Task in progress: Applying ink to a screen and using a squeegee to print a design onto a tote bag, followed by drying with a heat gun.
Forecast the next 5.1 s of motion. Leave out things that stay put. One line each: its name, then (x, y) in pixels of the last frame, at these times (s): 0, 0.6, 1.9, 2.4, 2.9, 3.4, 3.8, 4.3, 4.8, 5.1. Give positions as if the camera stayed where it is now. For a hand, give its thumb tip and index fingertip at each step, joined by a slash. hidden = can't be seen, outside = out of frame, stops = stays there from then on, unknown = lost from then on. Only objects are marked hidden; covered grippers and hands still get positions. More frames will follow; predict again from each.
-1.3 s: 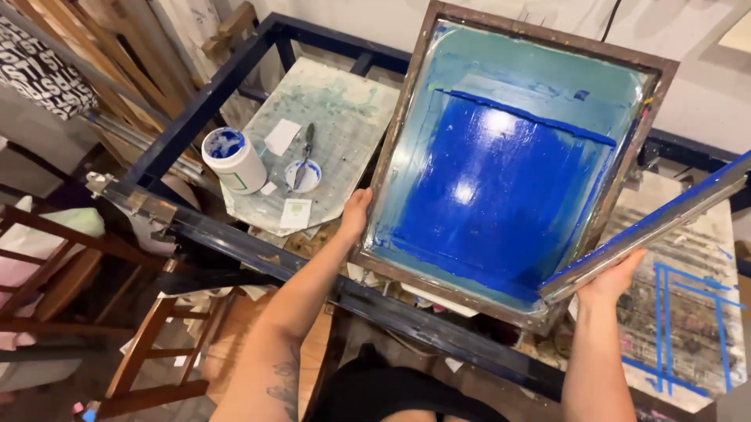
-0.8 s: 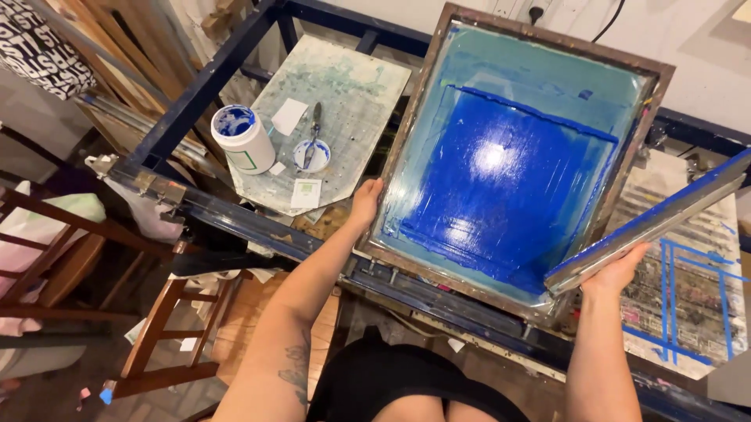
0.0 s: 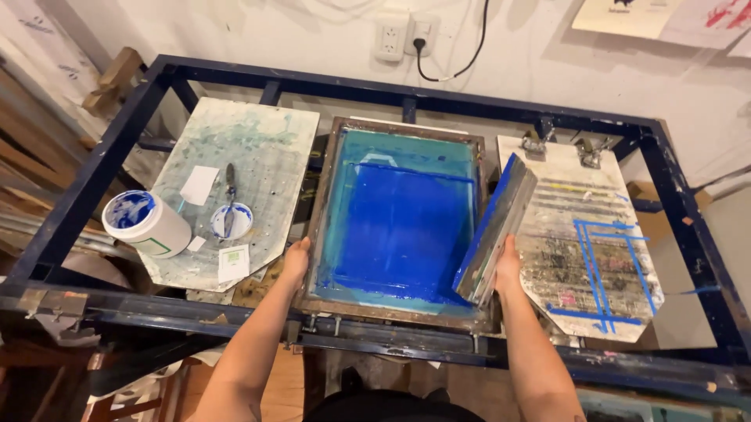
metal-handled squeegee: (496, 231) (476, 140) (412, 149) (410, 167) (406, 221) (397, 278) (403, 232) (408, 153) (406, 153) (408, 160)
left hand: (307, 235)/(312, 244) (396, 345)/(384, 298) (366, 155)/(364, 147) (359, 166)/(360, 166) (350, 218)/(348, 217) (339, 272)/(338, 268) (350, 239)/(349, 226) (360, 153)/(360, 150) (360, 156)/(357, 152) (358, 159)/(355, 156)
right hand: (506, 228)/(493, 238) (479, 161)/(487, 145) (418, 160)/(438, 152) (418, 180)/(441, 168) (413, 234)/(438, 223) (406, 288)/(436, 279) (414, 249)/(436, 235) (417, 165)/(437, 155) (424, 166)/(444, 158) (422, 172)/(449, 161)

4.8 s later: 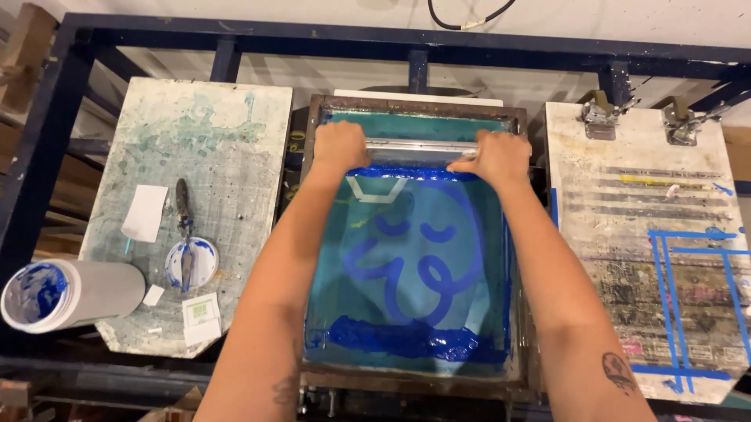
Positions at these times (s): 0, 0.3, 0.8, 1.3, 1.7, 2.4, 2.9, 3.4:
metal-handled squeegee: (425, 151) (428, 164) (424, 250) (415, 337) (421, 268) (429, 156) (423, 249) (414, 347)
left hand: (361, 158)/(356, 152) (358, 166)/(353, 159) (346, 251)/(345, 246) (338, 333)/(335, 330) (348, 272)/(343, 258) (357, 162)/(354, 156) (349, 245)/(344, 243) (332, 333)/(330, 336)
right hand: (450, 171)/(479, 156) (449, 181)/(488, 165) (447, 266)/(486, 255) (443, 355)/(485, 350) (451, 290)/(488, 275) (447, 178)/(484, 162) (446, 266)/(485, 256) (437, 359)/(485, 364)

